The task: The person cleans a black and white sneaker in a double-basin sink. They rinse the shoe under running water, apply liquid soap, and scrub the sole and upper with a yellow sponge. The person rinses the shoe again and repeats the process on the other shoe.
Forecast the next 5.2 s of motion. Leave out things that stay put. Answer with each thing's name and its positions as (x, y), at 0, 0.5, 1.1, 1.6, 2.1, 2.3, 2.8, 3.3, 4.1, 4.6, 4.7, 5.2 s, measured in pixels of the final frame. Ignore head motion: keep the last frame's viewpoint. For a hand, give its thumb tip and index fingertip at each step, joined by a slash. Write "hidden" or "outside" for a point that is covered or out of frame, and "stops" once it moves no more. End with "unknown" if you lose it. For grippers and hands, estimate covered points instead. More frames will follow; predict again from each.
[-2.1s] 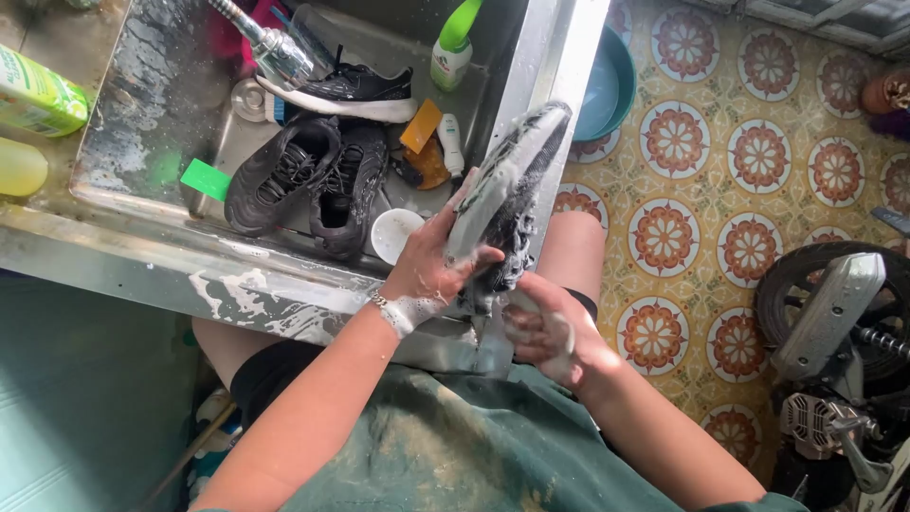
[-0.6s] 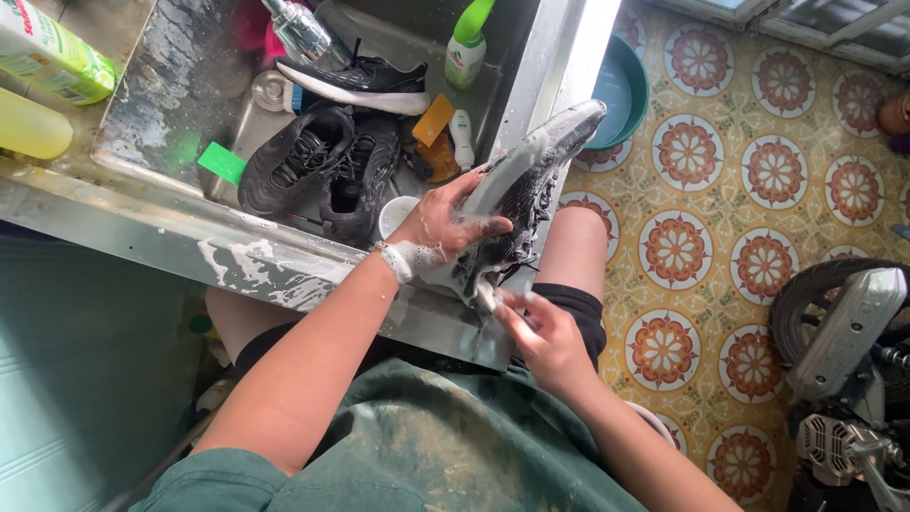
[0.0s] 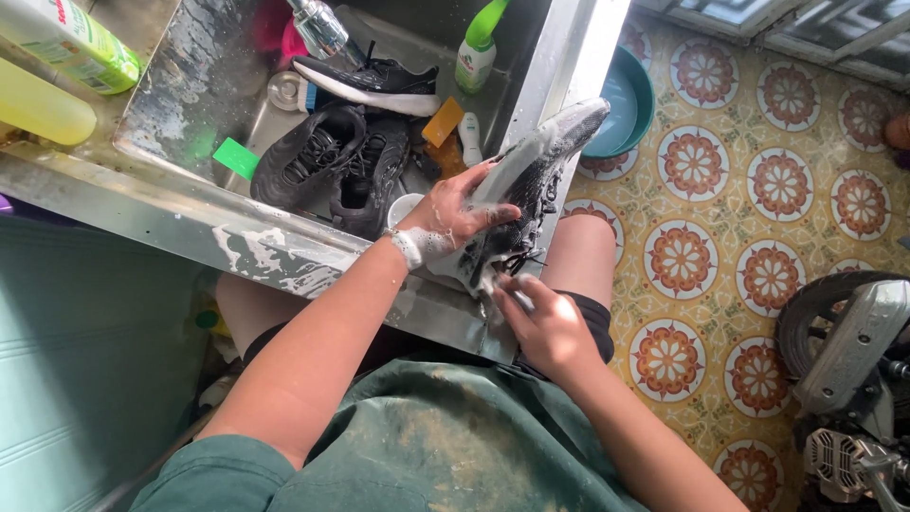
black sneaker with white sole: (523, 202) (509, 189) (516, 195) (390, 161) (378, 196) (395, 168) (395, 162) (399, 187) (398, 155) (403, 159) (405, 166) (407, 183)
gray-handled scrub brush: (509, 292) (510, 283) (510, 279) (554, 222) hidden hidden hidden hidden hidden hidden hidden hidden
left hand: (523, 214)/(511, 172) (516, 195)/(500, 163) (516, 204)/(497, 167) (384, 147)/(382, 161) (355, 128)/(392, 159) (373, 129)/(342, 176) outside (354, 83)/(351, 92) (392, 27)/(381, 51) (359, 96)/(358, 83) (361, 104)/(348, 81) (346, 78)/(349, 100)
right hand: (501, 297)/(503, 290) (495, 292)/(504, 281) (510, 265)/(504, 270) (548, 238)/(557, 212) (404, 129)/(401, 149) (384, 102)/(381, 120) (351, 98)/(372, 99) (352, 112)/(365, 120) (389, 79)/(413, 80) (357, 109)/(372, 102) (361, 112)/(374, 102) (365, 101)/(387, 135)

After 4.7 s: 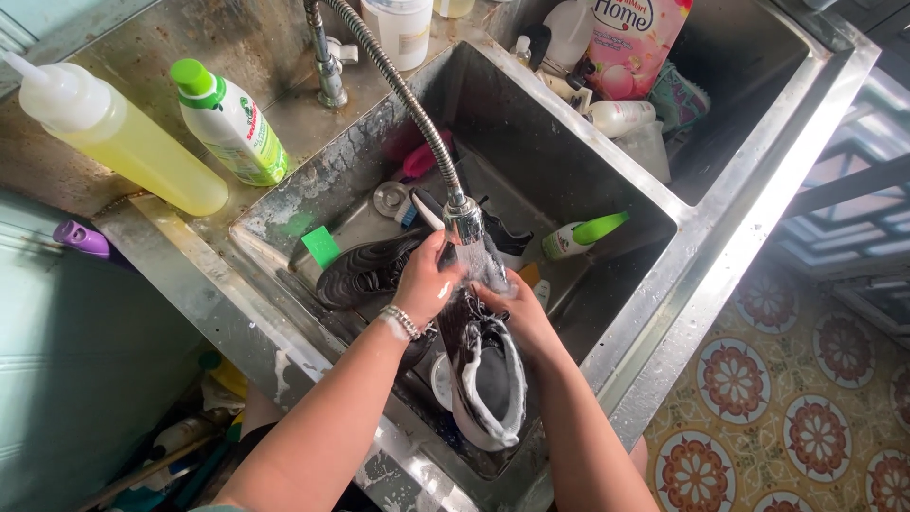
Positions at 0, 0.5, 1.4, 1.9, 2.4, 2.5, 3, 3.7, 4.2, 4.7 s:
black sneaker with white sole: (481, 341) (475, 355) (476, 270) (469, 276) (520, 242) (523, 239) (490, 236) (496, 249) (504, 260) (510, 242)
left hand: (462, 265)/(458, 237) (460, 241)/(452, 253) (465, 226)/(473, 236) (464, 249)/(466, 254) (461, 250)/(466, 253) (476, 247)/(490, 241) (461, 230)/(466, 241) (506, 236)/(487, 244) (536, 239)/(502, 256) (517, 236)/(492, 240)
right hand: (463, 285)/(476, 271) (470, 271)/(473, 295) (490, 221)/(498, 230) (469, 222)/(497, 191) (525, 201)/(596, 191) (531, 206)/(602, 201) (461, 233)/(519, 216) (502, 250)/(512, 247) (512, 249)/(497, 266) (506, 235)/(517, 229)

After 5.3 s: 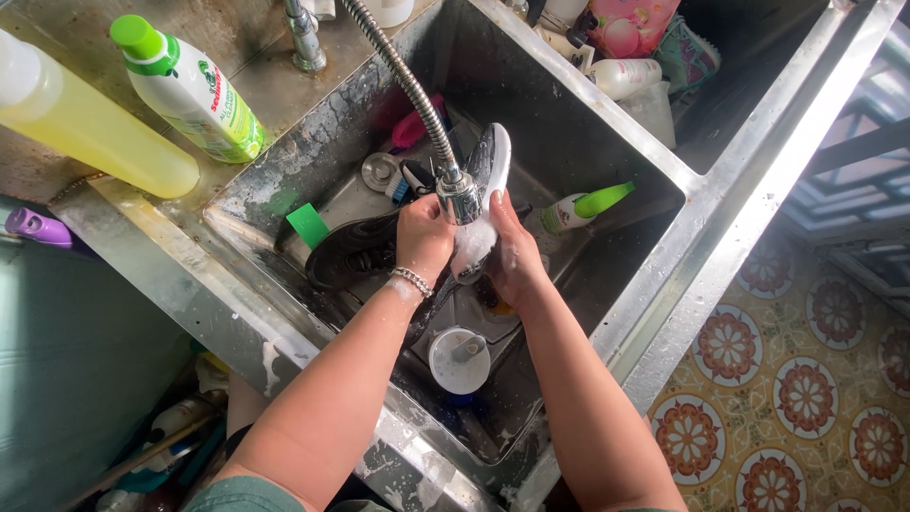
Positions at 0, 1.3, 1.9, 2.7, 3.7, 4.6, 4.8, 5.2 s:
black sneaker with white sole: (482, 203) (451, 309) (466, 292) (472, 277) (469, 273) (476, 289) (482, 284) (489, 268)
left hand: (451, 202)/(460, 218) (448, 220)/(457, 217) (452, 201)/(458, 222) (501, 242)/(493, 170) (483, 227)/(478, 180) (492, 225)/(481, 204) (493, 216)/(481, 197) (453, 212)/(465, 179)
right hand: (495, 186)/(502, 184) (450, 292)/(464, 282) (485, 272)/(488, 256) (481, 273)/(489, 261) (473, 267)/(480, 260) (526, 237)/(507, 265) (528, 236)/(506, 249) (516, 241)/(529, 213)

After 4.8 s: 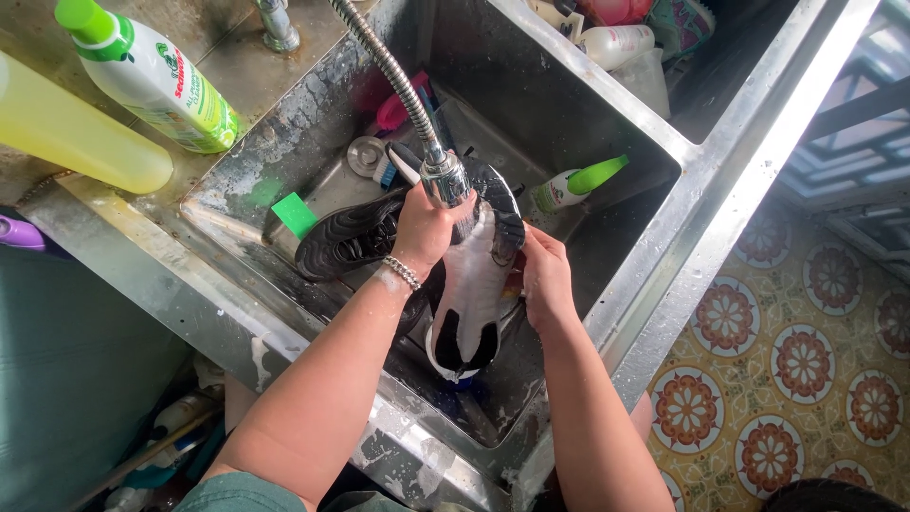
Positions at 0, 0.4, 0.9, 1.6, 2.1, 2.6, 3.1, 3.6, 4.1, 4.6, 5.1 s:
black sneaker with white sole: (473, 270) (480, 253) (515, 235) (518, 218) (511, 219) (519, 219) (523, 221) (524, 221) (518, 224) (512, 244) (513, 249)
left hand: (482, 200)/(469, 180) (441, 197)/(451, 162) (486, 187)/(467, 158) (492, 199)/(481, 205) (472, 198)/(465, 194) (485, 199)/(489, 209) (528, 211)/(493, 173) (512, 215)/(503, 164) (507, 210)/(496, 152) (507, 207)/(476, 150) (501, 225)/(503, 187)
right hand: (519, 219)/(497, 233) (507, 224)/(519, 195) (557, 207)/(567, 185) (556, 205)/(581, 176) (549, 208)/(574, 178) (563, 212)/(579, 187) (569, 209)/(581, 184) (571, 209)/(580, 182) (562, 211)/(570, 184) (552, 209)/(553, 189) (549, 201)/(556, 181)

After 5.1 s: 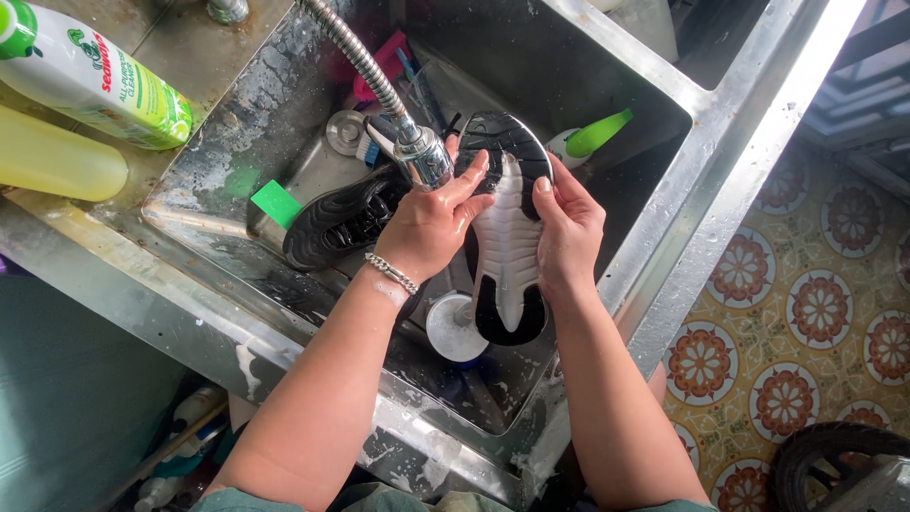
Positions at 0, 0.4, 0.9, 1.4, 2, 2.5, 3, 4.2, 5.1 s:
black sneaker with white sole: (505, 229) (505, 230) (502, 232) (474, 256) (460, 292) (456, 304) (452, 322) (453, 246) (459, 194)
left hand: (491, 202)/(490, 160) (495, 200)/(496, 154) (491, 191)/(492, 147) (468, 189)/(457, 173) (409, 196)/(405, 191) (456, 213)/(444, 192) (461, 233)/(462, 198) (424, 162)/(426, 156) (429, 165)/(435, 170)
right hand: (540, 174)/(547, 150) (538, 174)/(545, 147) (537, 173)/(543, 148) (518, 194)/(512, 188) (471, 224)/(440, 257) (488, 238)/(455, 241) (425, 291)/(432, 292) (442, 205)/(449, 193) (448, 181)/(459, 188)

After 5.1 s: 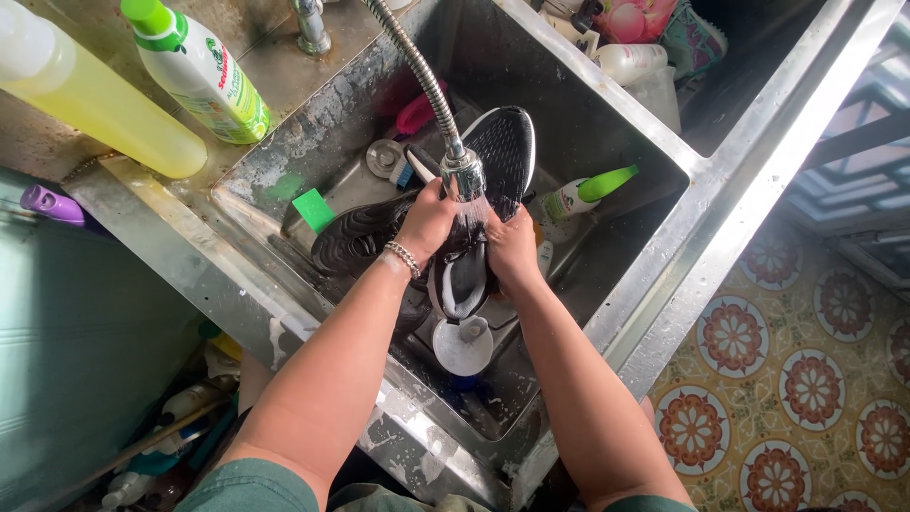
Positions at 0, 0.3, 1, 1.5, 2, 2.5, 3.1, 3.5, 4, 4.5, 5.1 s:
black sneaker with white sole: (482, 213) (483, 210) (500, 185) (538, 157) (597, 178) (563, 208) (511, 305) (509, 300) (517, 296) (526, 296) (536, 287)
left hand: (461, 183)/(463, 190) (456, 191)/(462, 203) (461, 209)/(467, 213) (497, 240)/(491, 236) (558, 180)/(555, 146) (481, 191)/(476, 193) (483, 238)/(489, 222) (483, 227)/(446, 203) (457, 217)/(448, 230) (496, 250)/(451, 169) (489, 214)/(500, 205)
right hand: (475, 200)/(483, 209) (485, 188)/(485, 200) (500, 158)/(505, 179) (527, 155)/(551, 176) (606, 166)/(621, 170) (564, 219)/(580, 194) (520, 355)/(484, 346) (580, 336)/(500, 317) (595, 333)/(506, 310) (598, 334)/(518, 306) (574, 340)/(530, 324)

